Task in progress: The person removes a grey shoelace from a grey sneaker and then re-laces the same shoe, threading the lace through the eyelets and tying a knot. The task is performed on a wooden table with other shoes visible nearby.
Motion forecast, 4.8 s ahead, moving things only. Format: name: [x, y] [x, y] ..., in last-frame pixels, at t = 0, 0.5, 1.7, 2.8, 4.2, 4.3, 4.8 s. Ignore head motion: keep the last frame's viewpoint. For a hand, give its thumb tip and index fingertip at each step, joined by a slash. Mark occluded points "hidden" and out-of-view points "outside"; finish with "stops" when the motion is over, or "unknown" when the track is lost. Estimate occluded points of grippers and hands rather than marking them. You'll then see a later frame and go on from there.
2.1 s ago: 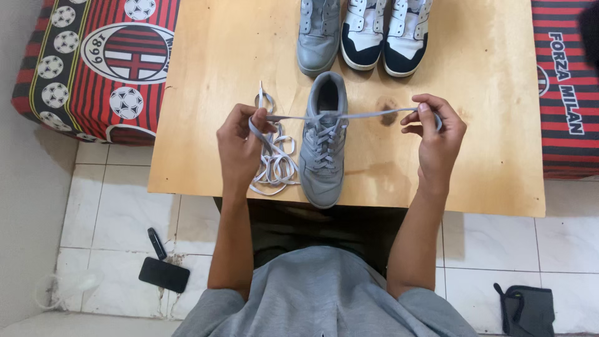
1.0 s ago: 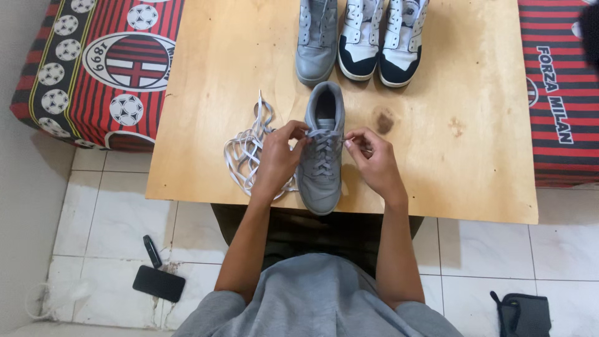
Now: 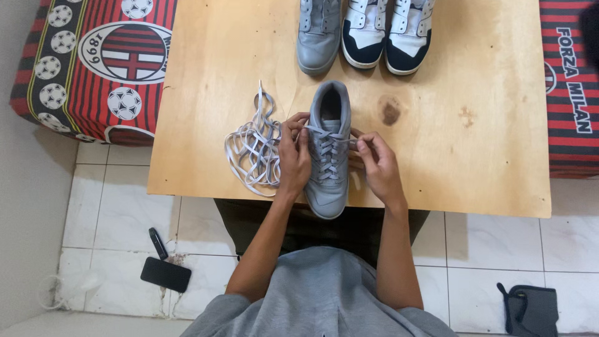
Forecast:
left hand: [305, 127]/[306, 124] [300, 136]/[301, 140] [334, 139]/[325, 122] [335, 132]/[329, 125] [336, 132]/[327, 133] [335, 129]/[325, 133] [294, 121]/[291, 127]
right hand: [361, 143]/[356, 147] [396, 127]/[389, 137] [340, 132]/[335, 124] [338, 139]/[335, 124] [336, 149]/[338, 138] [340, 146]/[344, 139] [365, 155]/[369, 158]

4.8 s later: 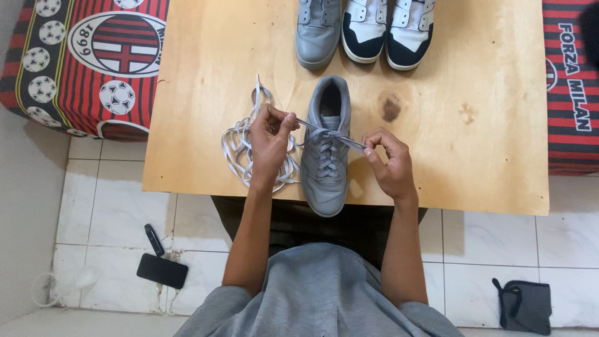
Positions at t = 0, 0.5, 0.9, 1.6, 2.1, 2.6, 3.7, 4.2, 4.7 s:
grey sneaker: [326, 148] [326, 148] [326, 148] [326, 148] [326, 148] [326, 148] [319, 67] [304, 32] [304, 24]
grey shoelace: [326, 136] [328, 136] [330, 135] [327, 136] [328, 137] [328, 141] [317, 72] [304, 26] [303, 17]
left hand: [292, 113]/[289, 120] [291, 119]/[286, 124] [292, 109]/[294, 111] [283, 107]/[282, 114] [290, 118]/[289, 125] [310, 136]/[302, 118] [318, 115]/[293, 80] [299, 71]/[275, 38] [295, 58]/[276, 24]
right hand: [365, 148]/[369, 152] [378, 147]/[378, 148] [376, 128]/[374, 125] [370, 135]/[377, 131] [368, 134]/[369, 128] [371, 132]/[359, 121] [323, 106]/[335, 71] [306, 60]/[316, 28] [298, 46]/[316, 14]

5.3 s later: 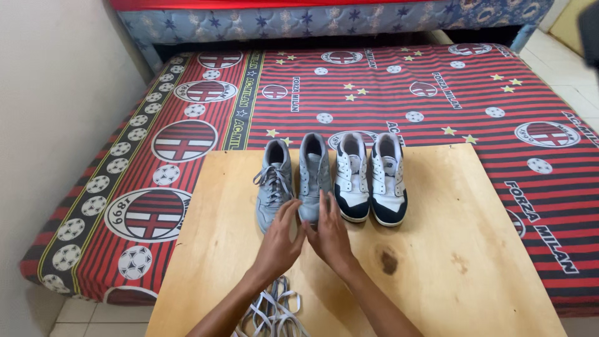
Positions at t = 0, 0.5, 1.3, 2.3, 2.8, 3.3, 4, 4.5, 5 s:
grey sneaker: [314, 178] [319, 186] [324, 215] [332, 260] [332, 257] [333, 259] [327, 257] stops
grey shoelace: hidden hidden hidden hidden hidden hidden hidden [274, 289] [290, 267]
bunch of white shoelaces: [271, 312] [271, 312] [271, 312] [271, 312] [271, 312] [271, 312] [270, 292] [262, 287] [267, 291]
left hand: [304, 225]/[296, 201] [321, 235]/[304, 214] [323, 275]/[315, 255] [329, 335]/[317, 305] [330, 315]/[311, 286] [326, 315]/[313, 283] [284, 305]/[278, 295] [269, 292]/[266, 284] [287, 303]/[279, 292]
right hand: [304, 220]/[325, 190] [319, 234]/[329, 202] [327, 277]/[337, 251] [330, 329]/[345, 303] [344, 308]/[361, 280] [337, 315]/[352, 288] [316, 325]/[311, 315] [283, 279]/[278, 270] [306, 251]/[304, 248]

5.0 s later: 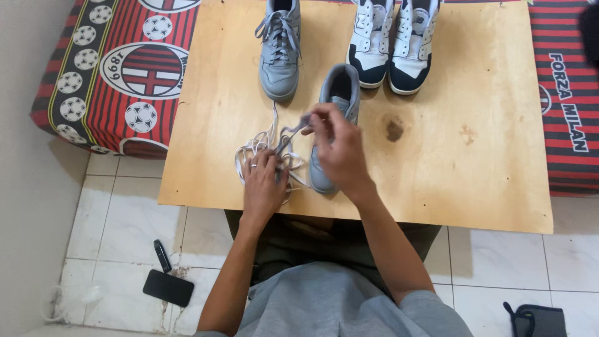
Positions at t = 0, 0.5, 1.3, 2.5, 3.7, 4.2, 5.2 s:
grey sneaker: [334, 126] [334, 126] [334, 126] [334, 126] [334, 126] [334, 126] [334, 154]
grey shoelace: [292, 134] [416, 147] [355, 177] [362, 181] [385, 168] [393, 168] [397, 171]
bunch of white shoelaces: [267, 157] [274, 168] [263, 173] stops
left hand: [287, 169]/[279, 159] [281, 167]/[274, 164] [324, 205]/[306, 177] [319, 188]/[314, 183] [326, 183]/[324, 179] [320, 173]/[315, 171] [343, 183]/[335, 175]
right hand: [312, 118]/[310, 115] [504, 160]/[503, 149] [366, 189]/[361, 186] [376, 177]/[377, 175] [368, 177]/[373, 159] [417, 153]/[418, 150] [358, 174]/[354, 167]

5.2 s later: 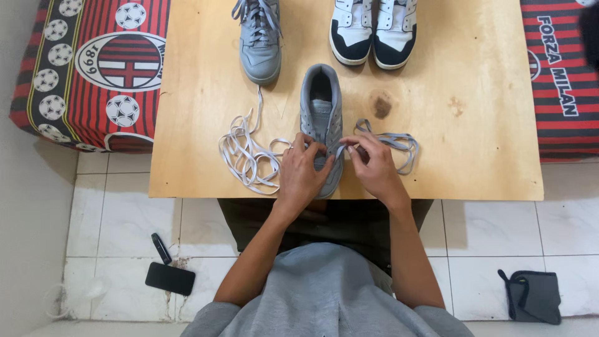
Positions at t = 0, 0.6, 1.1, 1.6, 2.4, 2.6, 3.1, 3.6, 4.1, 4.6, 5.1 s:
grey shoelace: [386, 143] [382, 143] [383, 146] [385, 148] [387, 147] [389, 146] [390, 144] [391, 145] [392, 149] stops
right hand: [346, 149]/[343, 142] [345, 154]/[345, 147] [337, 161]/[341, 157] [334, 162]/[339, 157] [332, 160]/[335, 156] [332, 160]/[334, 156] [334, 161]/[334, 154] [332, 160]/[334, 146] [335, 164]/[336, 156] [332, 166]/[336, 156] [329, 157]/[330, 148]

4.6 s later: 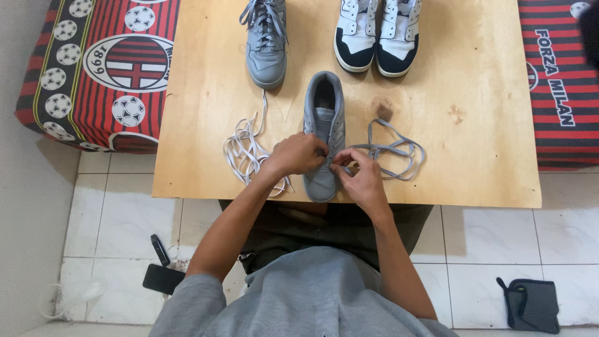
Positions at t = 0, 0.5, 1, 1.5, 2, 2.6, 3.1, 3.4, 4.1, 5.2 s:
left hand: [320, 161]/[326, 155] [322, 159]/[328, 154] [323, 155]/[323, 152] [321, 157]/[317, 153] [315, 160]/[303, 136] [311, 151]/[304, 142] [308, 158]/[302, 142] [306, 162]/[301, 144] [303, 159]/[302, 155] [301, 157]/[298, 154]
right hand: [332, 168]/[336, 158] [329, 158]/[330, 150] [329, 159]/[332, 150] [329, 161]/[330, 153] [315, 148]/[320, 143] [319, 150]/[322, 146] [313, 154]/[313, 149] [312, 156]/[311, 150] [312, 155]/[318, 137] [310, 163]/[312, 149]

